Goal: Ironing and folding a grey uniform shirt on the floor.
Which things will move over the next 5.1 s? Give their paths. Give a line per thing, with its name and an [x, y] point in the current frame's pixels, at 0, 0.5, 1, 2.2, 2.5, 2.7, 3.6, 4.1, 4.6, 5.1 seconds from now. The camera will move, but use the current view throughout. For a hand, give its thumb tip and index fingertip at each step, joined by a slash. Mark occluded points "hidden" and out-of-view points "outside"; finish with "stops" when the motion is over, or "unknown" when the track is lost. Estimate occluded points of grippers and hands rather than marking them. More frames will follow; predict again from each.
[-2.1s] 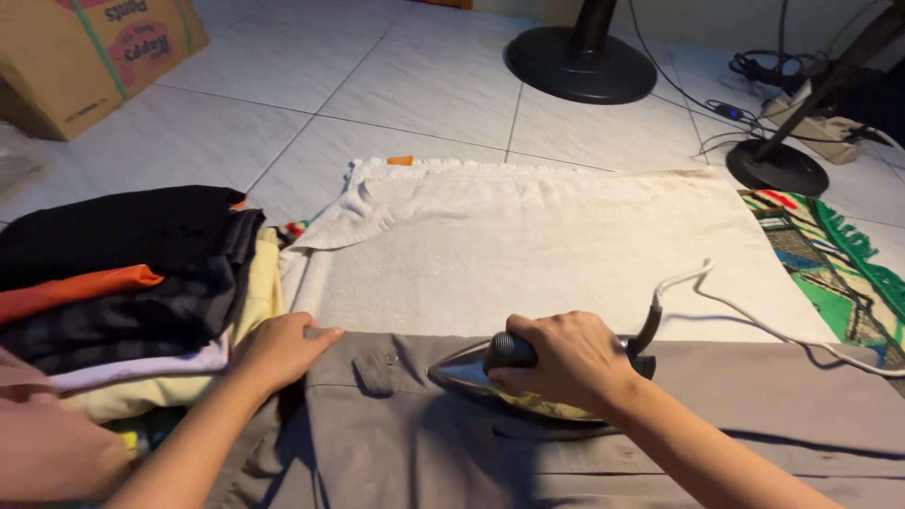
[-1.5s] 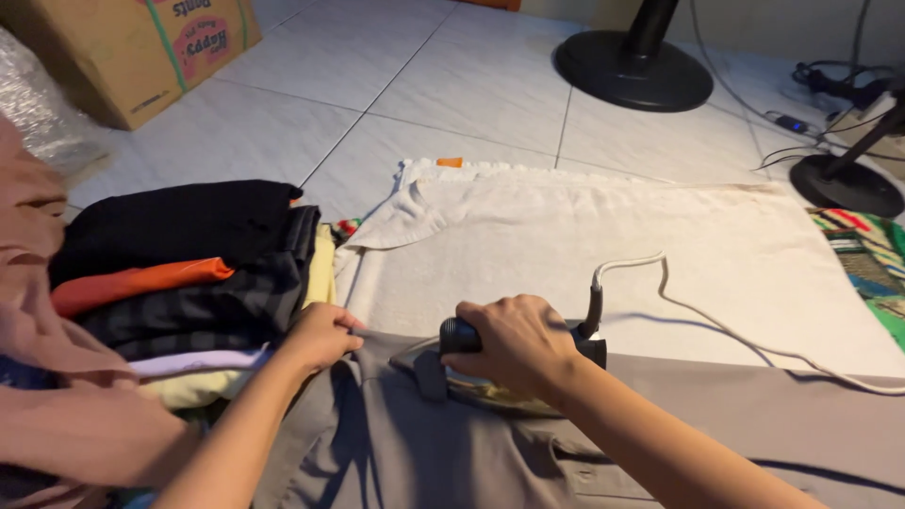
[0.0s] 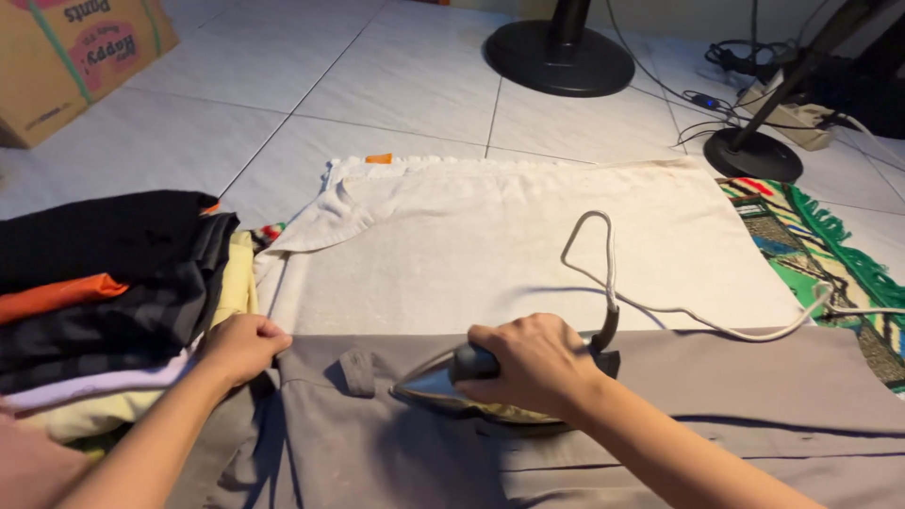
electric iron with white cord: [498, 382] [606, 379] [760, 356] [763, 361] [697, 368] [712, 369] outside outside outside outside
left hand: [288, 341]/[280, 342] [395, 313]/[402, 301] [487, 419]/[484, 339] [474, 415]/[485, 343] [442, 417]/[454, 355] [361, 495]/[388, 443] [337, 469]/[325, 396] [334, 468]/[318, 396] [340, 365]/[332, 350] [332, 380]/[330, 352]
right hand: [466, 393]/[494, 358] [577, 385]/[600, 352] [722, 349]/[739, 313] [729, 353]/[743, 329] [657, 358]/[685, 333] [658, 343]/[689, 300] outside/[496, 508] [452, 490]/[502, 491] [434, 457]/[487, 461] [438, 465]/[492, 465]

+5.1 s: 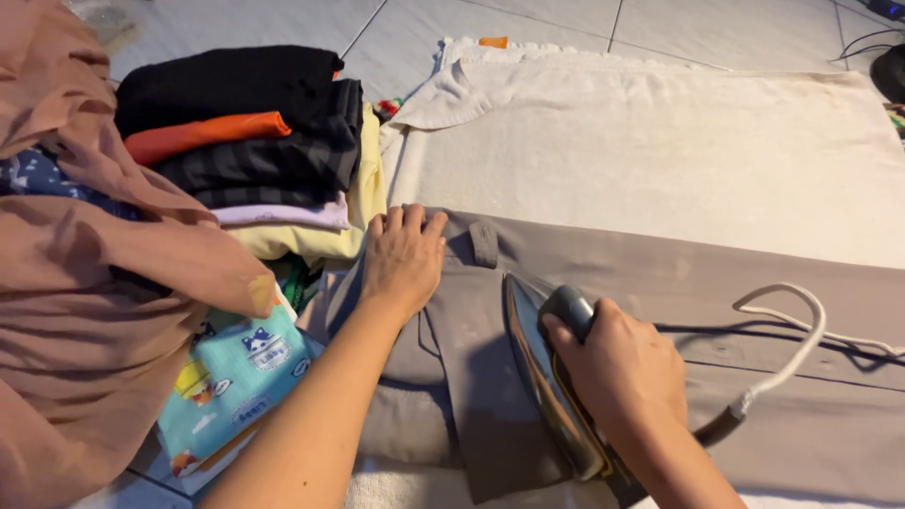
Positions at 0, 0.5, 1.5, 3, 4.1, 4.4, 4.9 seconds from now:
electric iron with white cord: [568, 379] [566, 382] [545, 408] [558, 448] [564, 367] [615, 394] [768, 475]
left hand: [442, 241]/[441, 216] [446, 245]/[443, 222] [425, 255]/[425, 244] [418, 249]/[425, 237] [421, 249]/[426, 235] [420, 248]/[424, 237] [505, 292]/[504, 232]
right hand: [546, 319]/[593, 331] [544, 319]/[592, 332] [522, 355]/[562, 354] [524, 490]/[553, 444] [548, 318]/[586, 327] [587, 350]/[626, 357] [800, 504]/[782, 455]

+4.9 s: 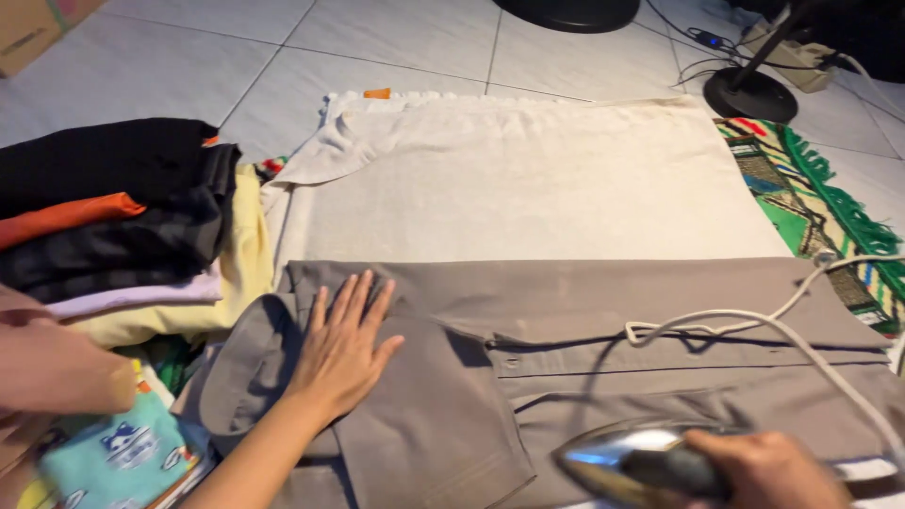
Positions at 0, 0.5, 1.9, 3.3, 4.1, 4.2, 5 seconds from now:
electric iron with white cord: [665, 464] [620, 434] [863, 48] [715, 121] stops
grey uniform shirt: [537, 382] [537, 382] [537, 382] [614, 328] [586, 340] [585, 344] [573, 352]
left hand: [399, 338]/[389, 279] [393, 337]/[380, 275] [476, 365]/[479, 298] [624, 280]/[621, 268] [645, 359]/[654, 341] [644, 365]/[653, 347] [619, 372]/[639, 362]
right hand: [696, 484]/[676, 441] [580, 448]/[598, 409] [831, 10]/[865, 52] [843, 283]/[824, 262] [780, 224]/[786, 195] [748, 253]/[728, 234] [846, 304]/[833, 281]

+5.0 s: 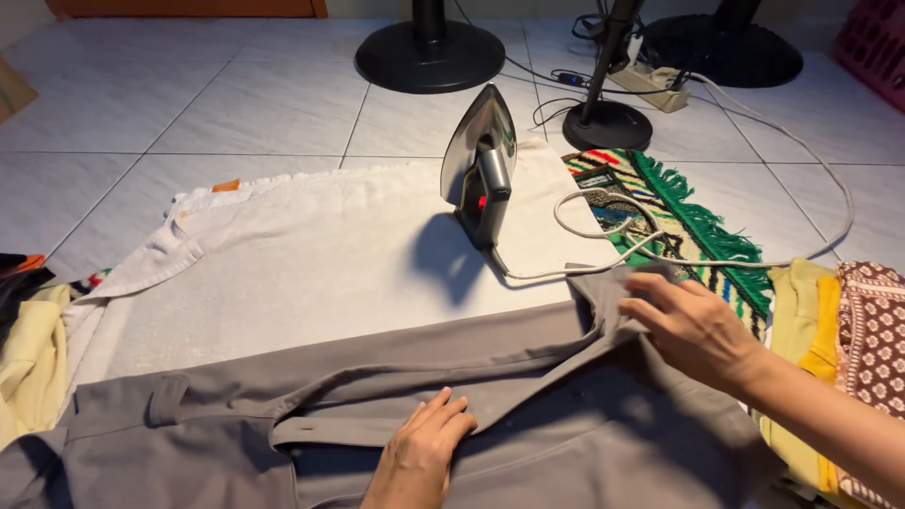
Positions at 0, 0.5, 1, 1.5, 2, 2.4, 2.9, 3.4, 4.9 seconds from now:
grey uniform shirt: [417, 417] [411, 437] [412, 437] [412, 434] [410, 428] [408, 431] [403, 440] [408, 443] [343, 455]
left hand: [445, 437]/[465, 421] [348, 436]/[363, 406] [297, 460]/[313, 432] [292, 435]/[324, 401] [321, 437]/[340, 402] [657, 494]/[657, 465] [703, 491]/[711, 457] [668, 384]/[632, 343] [505, 375]/[469, 320]
right hand: [648, 329]/[626, 308] [709, 375]/[702, 363] [755, 366]/[733, 370] [619, 334]/[595, 325] [760, 343]/[747, 337] [694, 363]/[733, 381] [702, 359]/[731, 341] [699, 334]/[689, 305] [544, 366]/[542, 320]

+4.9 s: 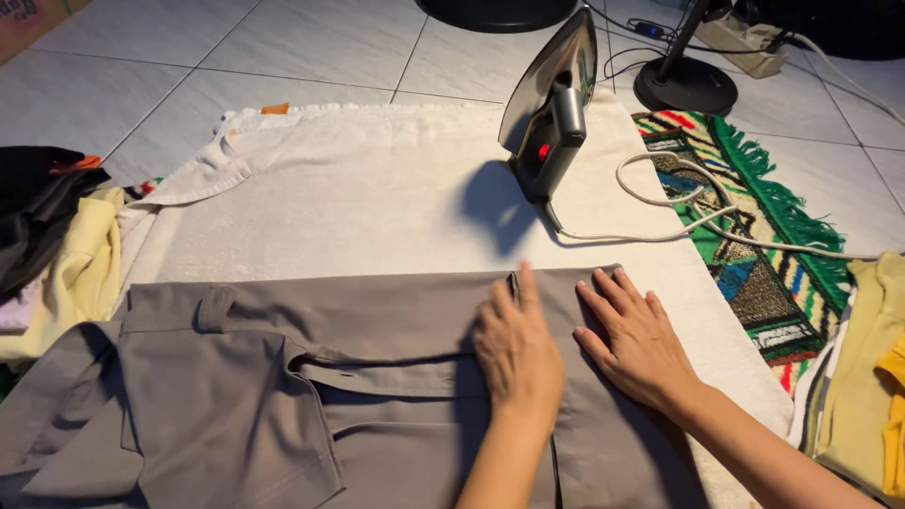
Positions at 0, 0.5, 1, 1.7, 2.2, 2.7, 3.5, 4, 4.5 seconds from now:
electric iron with white cord: [549, 113] [549, 113] [549, 113] [539, 111] [589, 112] [633, 369] [601, 379] [609, 444] [624, 475]
grey uniform shirt: [375, 393] [355, 374] stops
left hand: [543, 335]/[510, 276] [568, 355]/[547, 302] [552, 348]/[527, 298] [552, 361]/[525, 305] [542, 356]/[519, 303] [518, 339]/[500, 294] [469, 339]/[463, 296] stops
right hand: [582, 332]/[585, 285] [628, 306]/[637, 271] [616, 203]/[638, 180] [536, 172]/[568, 159] [592, 116]/[607, 113] [601, 306]/[637, 318] [561, 311]/[593, 316] [601, 409]/[629, 399] [633, 483]/[654, 451]

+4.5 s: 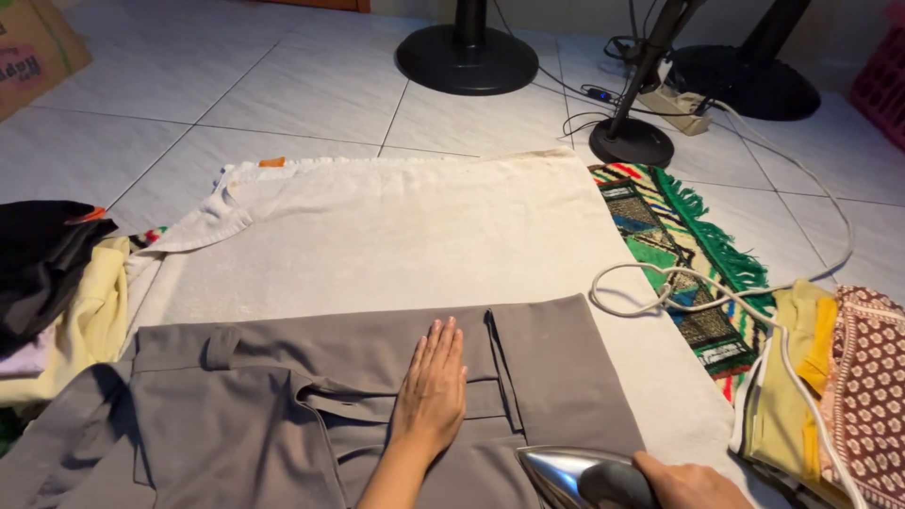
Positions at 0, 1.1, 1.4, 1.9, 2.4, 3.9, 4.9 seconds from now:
electric iron with white cord: [605, 484] [613, 373] [595, 373] [627, 316] [594, 169] [575, 199] hidden
grey uniform shirt: [346, 413] [346, 413] [346, 413] [346, 413] [346, 413] [376, 435] [300, 410]
left hand: [461, 368]/[454, 330] [500, 350]/[496, 309] [497, 352]/[491, 311] [522, 372]/[491, 310] [509, 365]/[486, 309] [558, 435]/[522, 356] unknown
right hand: [615, 498]/[632, 468] [584, 324]/[625, 335] [567, 326]/[604, 335] [597, 273]/[626, 275] [638, 157]/[617, 170] [649, 375]/[645, 371] [107, 446]/[154, 391]

